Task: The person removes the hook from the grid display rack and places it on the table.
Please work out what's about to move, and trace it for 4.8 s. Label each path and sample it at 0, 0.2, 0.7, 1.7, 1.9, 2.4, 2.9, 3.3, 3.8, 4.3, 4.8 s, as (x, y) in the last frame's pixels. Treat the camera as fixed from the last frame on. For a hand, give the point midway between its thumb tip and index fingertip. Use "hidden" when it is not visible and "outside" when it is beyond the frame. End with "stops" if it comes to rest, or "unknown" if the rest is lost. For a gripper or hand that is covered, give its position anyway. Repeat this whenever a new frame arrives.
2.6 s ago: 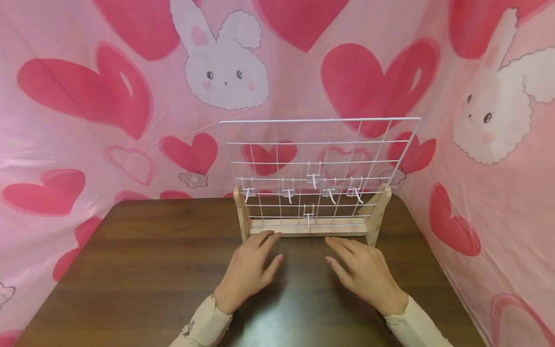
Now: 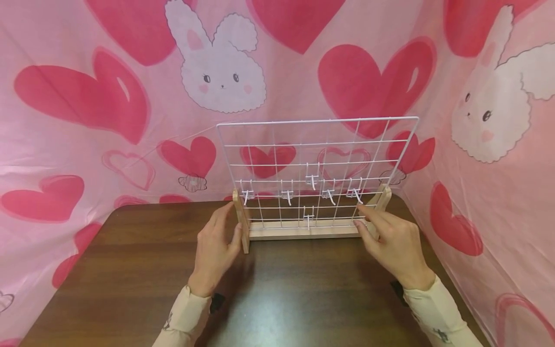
left hand: (236, 215) (235, 211) (232, 203) (236, 192) stops
right hand: (358, 215) (359, 215) (361, 214) (361, 206) (362, 205) (360, 200) stops

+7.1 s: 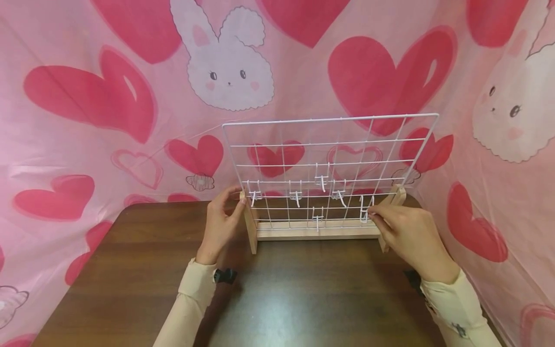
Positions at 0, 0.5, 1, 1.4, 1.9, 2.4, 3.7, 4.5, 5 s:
white wire hook: (366, 211) (366, 220) (366, 227) (366, 234) (363, 243) (363, 252) (364, 263) (355, 260) (349, 258)
right hand: (370, 214) (371, 222) (371, 228) (370, 233) (367, 241) (367, 246) (365, 254) (357, 258) (356, 257)

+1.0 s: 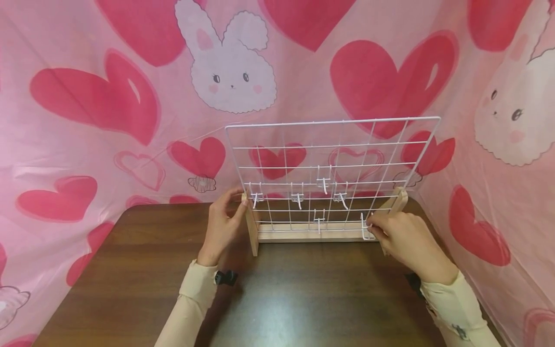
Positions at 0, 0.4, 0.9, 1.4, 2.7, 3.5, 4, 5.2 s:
white wire hook: (368, 229) (368, 237) (365, 246) (365, 254) (365, 266) (356, 262) (351, 260) (349, 260)
right hand: (373, 230) (372, 235) (369, 244) (368, 249) (366, 256) (358, 260) stops

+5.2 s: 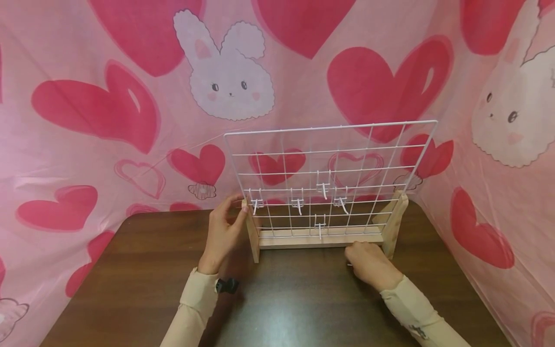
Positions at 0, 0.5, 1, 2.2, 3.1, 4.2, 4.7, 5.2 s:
right hand: (357, 265) (349, 264) (341, 249) (346, 227) (348, 222) (346, 216) (343, 210) (342, 210)

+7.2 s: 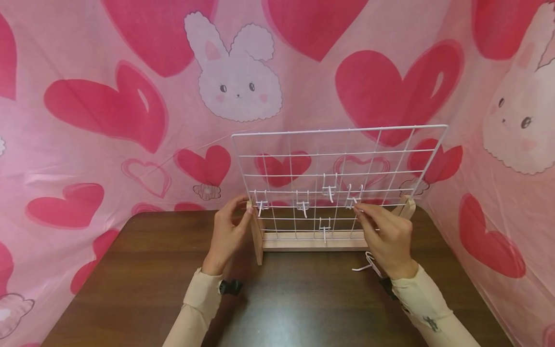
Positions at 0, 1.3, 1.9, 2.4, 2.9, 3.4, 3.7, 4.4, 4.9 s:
white wire hook: (354, 200) (350, 212) (348, 222) (349, 227) (349, 232) (348, 239) (348, 245) (348, 257) (347, 265)
right hand: (357, 210) (354, 219) (351, 227) (351, 232) (351, 233) (350, 240) (352, 245) (349, 254) (348, 261)

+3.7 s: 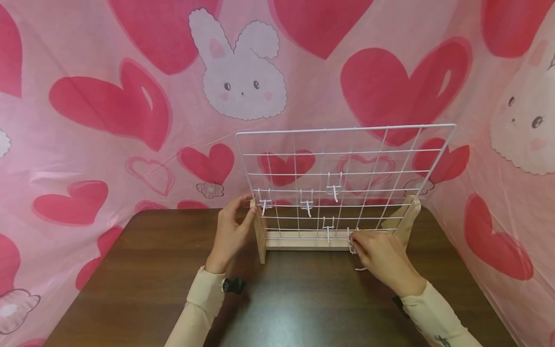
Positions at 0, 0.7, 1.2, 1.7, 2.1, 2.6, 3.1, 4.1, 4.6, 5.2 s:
white wire hook: (352, 245) (351, 257) (351, 265) (351, 270) (350, 270) (342, 266) (339, 270) (339, 273) (348, 270) (348, 270)
right hand: (356, 245) (353, 254) (352, 261) (351, 265) (350, 266) (345, 271) (344, 275) (344, 275) (338, 277) (333, 270)

